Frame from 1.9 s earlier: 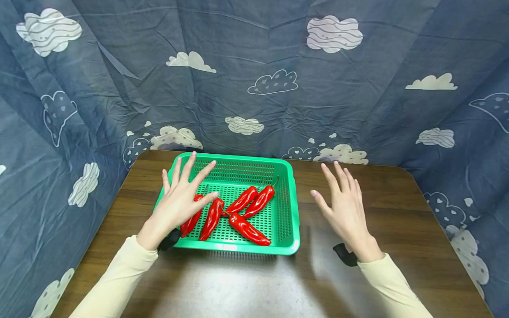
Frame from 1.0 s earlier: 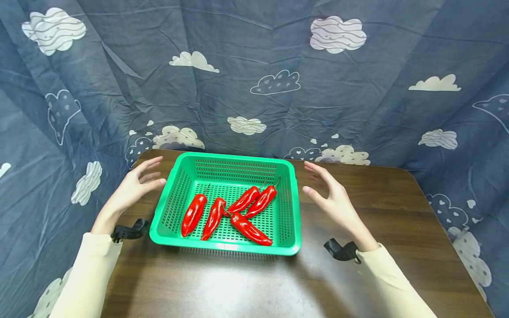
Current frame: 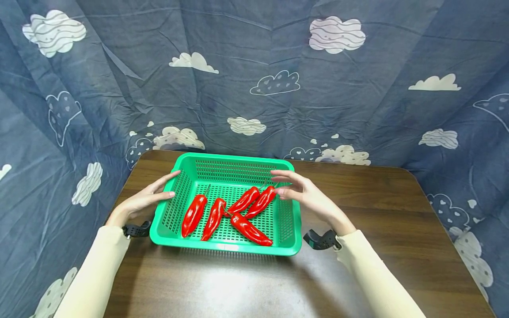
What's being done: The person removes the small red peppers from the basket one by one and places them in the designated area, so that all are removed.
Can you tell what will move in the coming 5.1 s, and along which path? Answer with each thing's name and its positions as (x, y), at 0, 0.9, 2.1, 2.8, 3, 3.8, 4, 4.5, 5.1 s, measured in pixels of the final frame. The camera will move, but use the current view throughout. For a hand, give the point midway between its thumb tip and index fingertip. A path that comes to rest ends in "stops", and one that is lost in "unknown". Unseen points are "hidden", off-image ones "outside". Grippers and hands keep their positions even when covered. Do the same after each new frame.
small red pepper: (250, 231) (250, 231) (250, 231) (250, 234) (249, 239) (247, 238) (247, 231) (252, 215) (266, 203)
right hand: (282, 182) (261, 185) (250, 214) (246, 227) (248, 232) (248, 232) (247, 226) (255, 207) (270, 193)

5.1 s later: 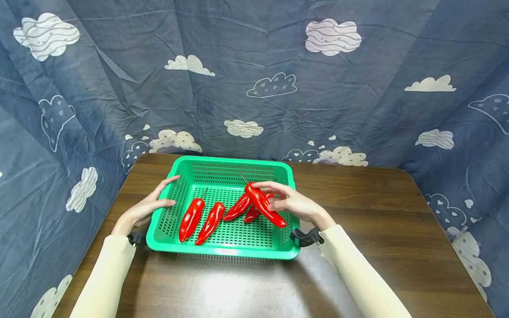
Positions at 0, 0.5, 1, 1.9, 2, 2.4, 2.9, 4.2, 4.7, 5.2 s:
small red pepper: (264, 206) (279, 201) (292, 198) (313, 202) (315, 203) (319, 206) (320, 211) stops
right hand: (268, 196) (282, 190) (297, 186) (320, 190) (321, 191) (325, 195) (326, 200) (326, 207) (329, 206) (334, 198)

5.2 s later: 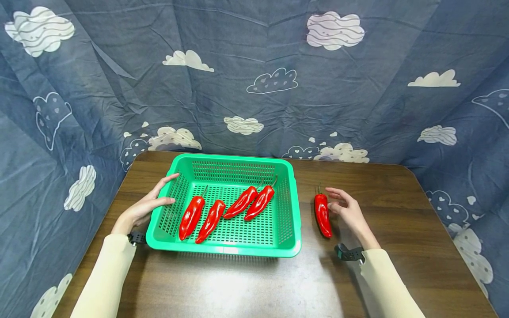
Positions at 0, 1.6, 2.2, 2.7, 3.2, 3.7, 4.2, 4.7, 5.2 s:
right hand: (335, 196) (305, 177) (282, 177) (273, 181) (270, 185) (267, 189) (267, 191) (263, 194) (260, 196)

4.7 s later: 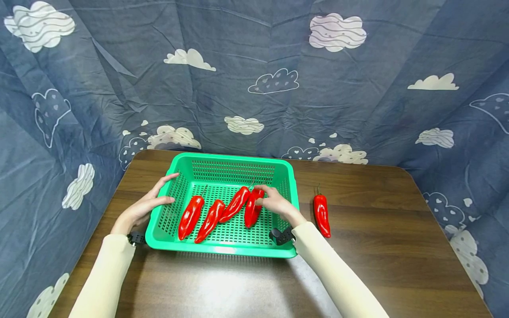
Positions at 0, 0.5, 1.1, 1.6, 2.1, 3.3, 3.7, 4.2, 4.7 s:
small red pepper: (254, 208) (254, 209) (255, 211) (256, 207) (258, 204) (272, 199) (289, 196) (305, 199) (315, 201)
right hand: (263, 194) (260, 196) (261, 198) (259, 192) (260, 189) (276, 181) (295, 178) (312, 181) (322, 184)

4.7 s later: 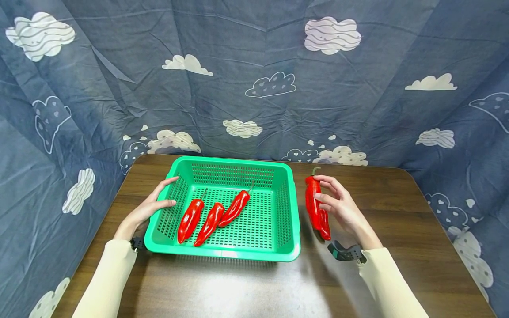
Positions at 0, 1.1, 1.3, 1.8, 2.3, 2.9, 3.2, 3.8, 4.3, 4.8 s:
small red pepper: (313, 203) (330, 209) (332, 209) (335, 216) stops
right hand: (320, 185) (337, 192) (339, 193) (341, 199) (341, 203) (341, 204) (343, 203) (346, 197) (337, 191) (319, 184)

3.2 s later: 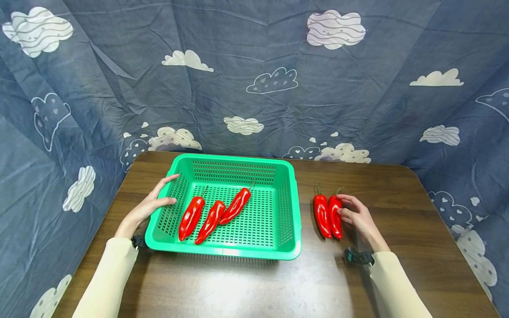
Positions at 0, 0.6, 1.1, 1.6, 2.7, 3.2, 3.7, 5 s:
right hand: (345, 202) (349, 195) (340, 189) (321, 182) (283, 177) (270, 177) (258, 182) (247, 194)

